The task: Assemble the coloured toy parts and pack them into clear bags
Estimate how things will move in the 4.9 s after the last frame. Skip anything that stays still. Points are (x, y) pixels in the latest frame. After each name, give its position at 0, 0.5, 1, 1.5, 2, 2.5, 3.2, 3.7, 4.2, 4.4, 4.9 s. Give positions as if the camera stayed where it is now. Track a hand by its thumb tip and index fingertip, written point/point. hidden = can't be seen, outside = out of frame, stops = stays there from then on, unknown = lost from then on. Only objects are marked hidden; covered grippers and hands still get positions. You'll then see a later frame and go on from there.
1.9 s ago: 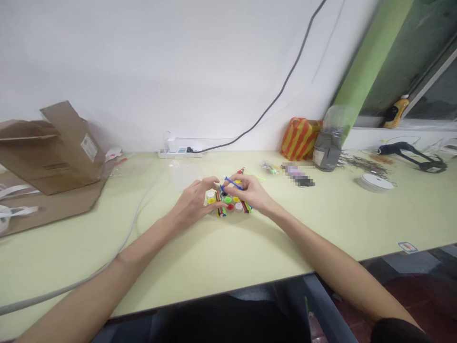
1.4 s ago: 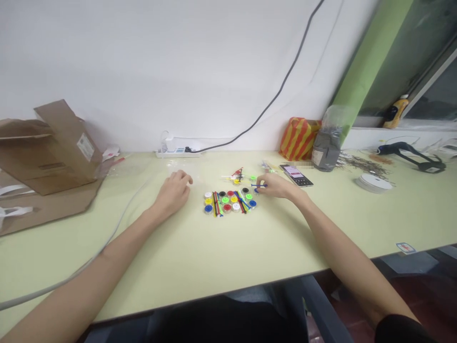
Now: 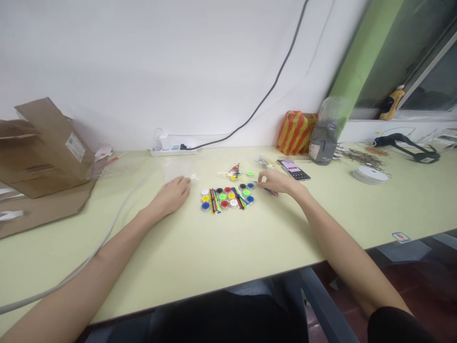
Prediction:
blue plastic stick: (269, 190) (264, 194) (260, 194) stops
green plastic stick: (248, 173) (248, 173) (248, 173) (248, 173) (248, 173) (248, 173) (238, 177) (228, 181) (223, 192) (225, 189) (253, 182)
green plastic disc: (249, 173) (249, 173) (249, 173) (249, 173) (249, 173) (249, 173) (238, 178) (227, 183) (222, 195) (221, 197) (205, 188)
left hand: (189, 187)/(191, 181) (189, 187)/(191, 181) (189, 187)/(191, 181) (189, 187)/(191, 181) (189, 187)/(191, 181) (189, 188)/(191, 181) (189, 188)/(191, 183) (221, 194)/(223, 181) (224, 200)/(222, 194) (223, 201)/(221, 199) (209, 192)/(210, 192)
right hand: (259, 186)/(259, 186) (264, 193)/(269, 194) (261, 194)/(263, 195) (259, 194)/(262, 195) (259, 194)/(261, 194) (260, 181)/(259, 184) (261, 171)/(258, 170) (228, 186)/(232, 182) (224, 195)/(226, 193) (224, 196)/(226, 195) (245, 176)/(250, 177)

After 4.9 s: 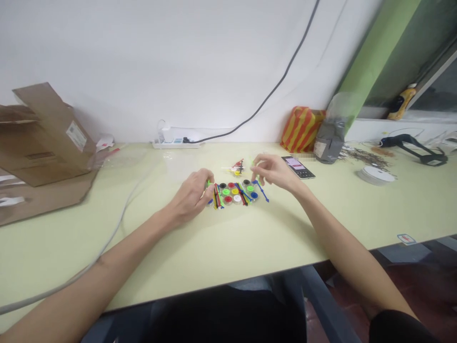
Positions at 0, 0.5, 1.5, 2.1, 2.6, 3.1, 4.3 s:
green plastic stick: (257, 178) (266, 180) (266, 186) hidden hidden hidden hidden
green plastic disc: (208, 182) (199, 177) (199, 177) (199, 178) (223, 190) (233, 179) (257, 187)
left hand: (213, 186)/(213, 187) (204, 178)/(203, 178) (206, 178)/(203, 178) (206, 177)/(203, 179) (228, 195)/(223, 189) (225, 194)/(224, 176) (206, 184)/(211, 166)
right hand: (250, 171)/(255, 173) (267, 181)/(273, 186) (268, 190)/(268, 190) (269, 189)/(266, 190) (224, 188)/(221, 190) (237, 181)/(238, 181) (263, 187)/(260, 187)

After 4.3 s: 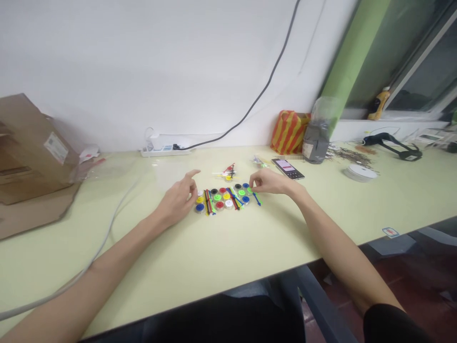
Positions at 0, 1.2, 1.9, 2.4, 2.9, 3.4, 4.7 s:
yellow plastic disc: (228, 178) (228, 178) (228, 178) (212, 175) (206, 186) (210, 186) (195, 186)
yellow plastic stick: hidden hidden hidden (218, 174) (211, 185) (212, 183) (259, 189)
left hand: (197, 191)/(201, 173) (197, 191)/(201, 173) (196, 192)/(202, 175) (197, 189)/(202, 182) (207, 192)/(207, 194) (211, 194)/(211, 193) (200, 187)/(198, 191)
right hand: (255, 191)/(252, 191) (258, 188)/(255, 190) (230, 175)/(230, 178) (215, 174)/(215, 175) (209, 187)/(210, 186) (212, 192)/(217, 192) (263, 191)/(263, 193)

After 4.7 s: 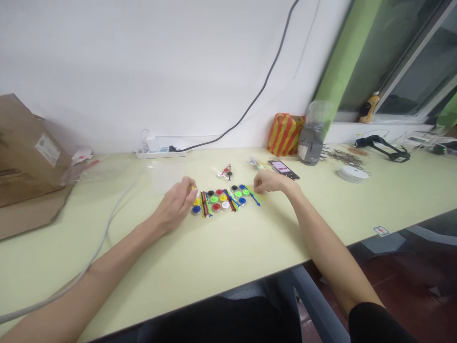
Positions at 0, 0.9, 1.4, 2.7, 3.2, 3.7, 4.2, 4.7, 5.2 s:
yellow plastic disc: (192, 188) (202, 190) (205, 197) (250, 199) stops
black plastic stick: (230, 172) (230, 172) (230, 172) (230, 172) (230, 172) (230, 172) (229, 175) (230, 165) (211, 176)
black plastic disc: (230, 174) (230, 174) (230, 174) (230, 174) (230, 174) (230, 174) (229, 176) (222, 177) (213, 180)
left hand: (196, 189)/(195, 193) (204, 193)/(202, 188) (211, 202)/(206, 195) (187, 189)/(192, 182) (188, 188)/(193, 181) (188, 189)/(193, 181) (185, 190)/(192, 191) (188, 191)/(194, 193) (204, 193)/(204, 180)
right hand: (259, 192)/(259, 194) (219, 185)/(219, 188) (206, 197)/(208, 199) (254, 199)/(254, 200) (250, 201)/(253, 199) (251, 194)/(253, 196) (227, 169)/(230, 170) (236, 168)/(235, 165) (210, 178)/(211, 177)

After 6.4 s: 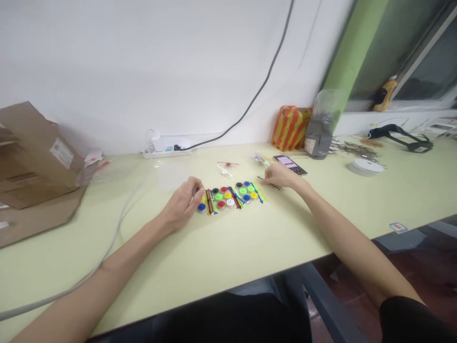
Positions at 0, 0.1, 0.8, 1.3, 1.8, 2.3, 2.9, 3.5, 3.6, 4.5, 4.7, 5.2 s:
black plastic stick: (268, 182) (269, 182) (265, 189) (262, 190) (259, 190) stops
black plastic disc: (194, 191) (194, 190) (195, 191) (195, 191) (195, 191) (202, 193) (212, 199) (265, 180) (264, 181) hidden hidden hidden
left hand: (203, 190)/(201, 192) (203, 190)/(201, 191) (204, 190)/(201, 192) (204, 191)/(201, 192) (204, 191)/(202, 193) (211, 195)/(207, 192) (222, 205)/(218, 199) (201, 189)/(198, 164) (201, 190)/(199, 164) (203, 191)/(203, 167) stops
right hand: (262, 184)/(272, 186) (264, 184)/(271, 186) (264, 190)/(265, 190) (262, 189)/(263, 189) (259, 189)/(259, 190) (240, 177)/(238, 180) (212, 203)/(215, 203) (271, 181)/(270, 183) (268, 182)/(266, 183) (260, 189)/(260, 190) stops

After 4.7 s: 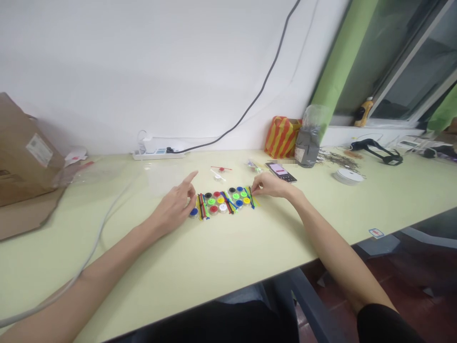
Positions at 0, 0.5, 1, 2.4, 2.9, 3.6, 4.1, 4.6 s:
black plastic stick: (251, 197) (251, 196) (251, 191) (258, 189) (254, 191) (253, 196) stops
right hand: (254, 195)/(253, 196) (254, 196)/(252, 196) (253, 193)/(253, 194) (263, 188)/(260, 190) (258, 190)/(256, 192) (257, 192)/(255, 194) (257, 195)/(255, 198) (260, 176)/(256, 178)

